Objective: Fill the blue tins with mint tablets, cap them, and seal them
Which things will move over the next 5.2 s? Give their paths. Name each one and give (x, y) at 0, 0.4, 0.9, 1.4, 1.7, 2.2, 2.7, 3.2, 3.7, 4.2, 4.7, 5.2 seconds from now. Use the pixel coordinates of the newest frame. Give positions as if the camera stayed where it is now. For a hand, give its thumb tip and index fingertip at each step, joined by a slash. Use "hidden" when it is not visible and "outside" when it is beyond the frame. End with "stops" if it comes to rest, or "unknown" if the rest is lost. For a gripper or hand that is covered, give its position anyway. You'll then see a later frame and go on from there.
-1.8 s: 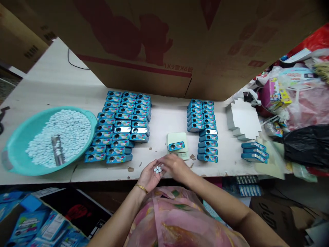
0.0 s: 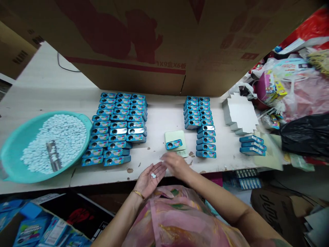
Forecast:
blue mint tin: (174, 144) (174, 144) (174, 144) (174, 144) (174, 145) (135, 145) stops
blue mint tin: (193, 124) (193, 124) (193, 124) (193, 124) (193, 124) (193, 124) (193, 123) (176, 145) stops
left hand: (154, 165)/(161, 163) (153, 167)/(163, 165) (152, 166)/(160, 165) (152, 172)/(153, 175) (137, 179)/(137, 181) (130, 178)/(129, 181) (135, 176)/(136, 176) (148, 176)/(148, 171) (155, 184)/(156, 172) (80, 169)/(79, 164) (63, 151)/(58, 147) (49, 142)/(48, 141)
right hand: (163, 164)/(160, 161) (156, 183)/(153, 180) (171, 151)/(168, 151) (169, 163)/(167, 153) (179, 149)/(175, 137) (141, 149)/(139, 141) (191, 124)/(191, 126) (173, 152)/(169, 150) (152, 188)/(151, 183) (176, 153)/(173, 152) (172, 163)/(171, 159) (168, 178)/(167, 173)

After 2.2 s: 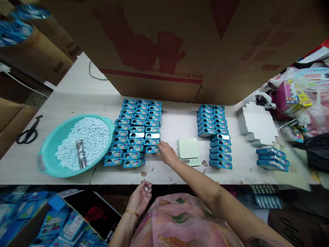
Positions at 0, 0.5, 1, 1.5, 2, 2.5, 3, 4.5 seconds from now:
blue mint tin: (207, 132) (208, 131) (191, 152) stops
left hand: (147, 182)/(147, 184) (152, 180)/(153, 181) (164, 181)/(164, 176) (172, 190)/(172, 178) (108, 168)/(106, 164) (92, 150)/(88, 146) (81, 142)/(80, 141) (170, 166)/(172, 164)
right hand: (158, 153)/(156, 146) (207, 132)/(206, 134) (189, 159)/(185, 157) (169, 194)/(167, 189) (194, 161)/(190, 159) (190, 170)/(188, 166) (185, 186)/(183, 180) (171, 179)/(169, 177)

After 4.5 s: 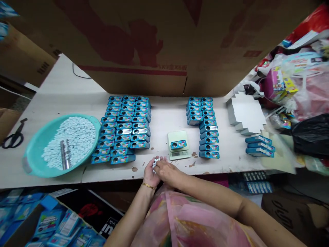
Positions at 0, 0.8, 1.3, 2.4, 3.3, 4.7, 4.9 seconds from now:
handful of mint tablets: (156, 164) (157, 163) (153, 174) (157, 171) (157, 179) (154, 185) (157, 181)
left hand: (156, 159)/(157, 158) (157, 156)/(158, 155) (157, 165)/(161, 161) (158, 165)/(160, 162) (161, 169)/(162, 167) (159, 174)/(160, 175) (160, 173)/(162, 174)
right hand: (157, 172)/(155, 170) (175, 146)/(171, 145) (159, 175)/(155, 170) (168, 160)/(164, 157) (160, 180)/(155, 176) (157, 183)/(152, 184) (162, 172)/(156, 172)

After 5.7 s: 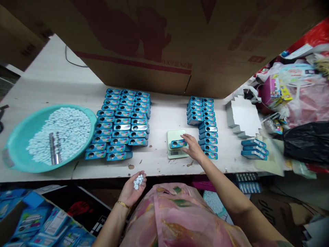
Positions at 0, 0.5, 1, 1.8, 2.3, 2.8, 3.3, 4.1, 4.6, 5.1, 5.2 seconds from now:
blue mint tin: (178, 143) (135, 149) stops
blue mint tin: (195, 119) (195, 119) (195, 119) (179, 143) stops
handful of mint tablets: (138, 182) (133, 180) (136, 180) (149, 177) (153, 172) (158, 164) (155, 177) (160, 161) (157, 173) (156, 178) (157, 177)
left hand: (140, 174)/(143, 173) (135, 173)/(137, 171) (138, 172)/(139, 171) (152, 168)/(156, 164) (157, 164)/(161, 160) (160, 157)/(163, 155) (158, 167)/(161, 165) (163, 153)/(168, 150) (160, 163)/(164, 160) (160, 167)/(164, 168) (160, 166)/(164, 167)
right hand: (183, 148)/(180, 137) (140, 154)/(137, 146) (194, 119)/(194, 122) (154, 180)/(149, 172) (159, 175)/(156, 173) (177, 144)/(173, 142) (160, 178)/(157, 172) (175, 148)/(172, 147) (164, 172)/(159, 167) (161, 180)/(159, 177) (161, 180)/(159, 178)

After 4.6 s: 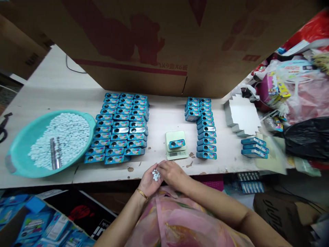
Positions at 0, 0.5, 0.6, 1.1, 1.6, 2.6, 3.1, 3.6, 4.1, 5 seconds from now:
handful of mint tablets: (156, 175) (155, 180) (155, 179) (160, 166) (157, 172) (157, 172) (155, 168) (157, 179) (157, 178) (134, 183)
left hand: (158, 165)/(163, 161) (159, 168)/(162, 169) (159, 168)/(163, 168) (162, 158)/(166, 156) (159, 164)/(164, 161) (160, 165)/(164, 163) (158, 161)/(163, 158) (160, 166)/(168, 164) (161, 168)/(167, 167) (135, 177)/(136, 176)
right hand: (162, 173)/(158, 169) (160, 181)/(157, 179) (160, 182)/(157, 180) (170, 157)/(165, 157) (171, 158)/(167, 157) (163, 173)/(159, 171) (174, 148)/(170, 145) (161, 179)/(156, 175) (171, 155)/(168, 155) (181, 148)/(177, 138)

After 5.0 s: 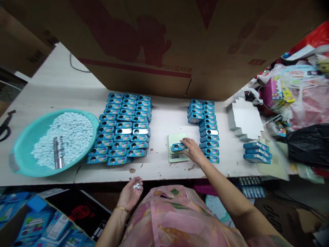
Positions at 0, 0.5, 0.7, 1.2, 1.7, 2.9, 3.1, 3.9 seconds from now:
blue mint tin: (179, 147) (159, 108) stops
blue mint tin: (195, 117) (195, 117) (195, 117) (194, 123) (182, 145) stops
handful of mint tablets: (137, 185) (128, 193) (131, 189) (139, 181) (157, 172) hidden hidden hidden
left hand: (138, 180)/(139, 179) (129, 186)/(128, 184) unknown
right hand: (184, 151)/(181, 141) (162, 108)/(160, 103) (166, 109)/(163, 102) (195, 125)/(192, 125) (171, 165)/(167, 160) (165, 183)/(162, 181) (174, 163)/(170, 162) (196, 145)/(193, 139)

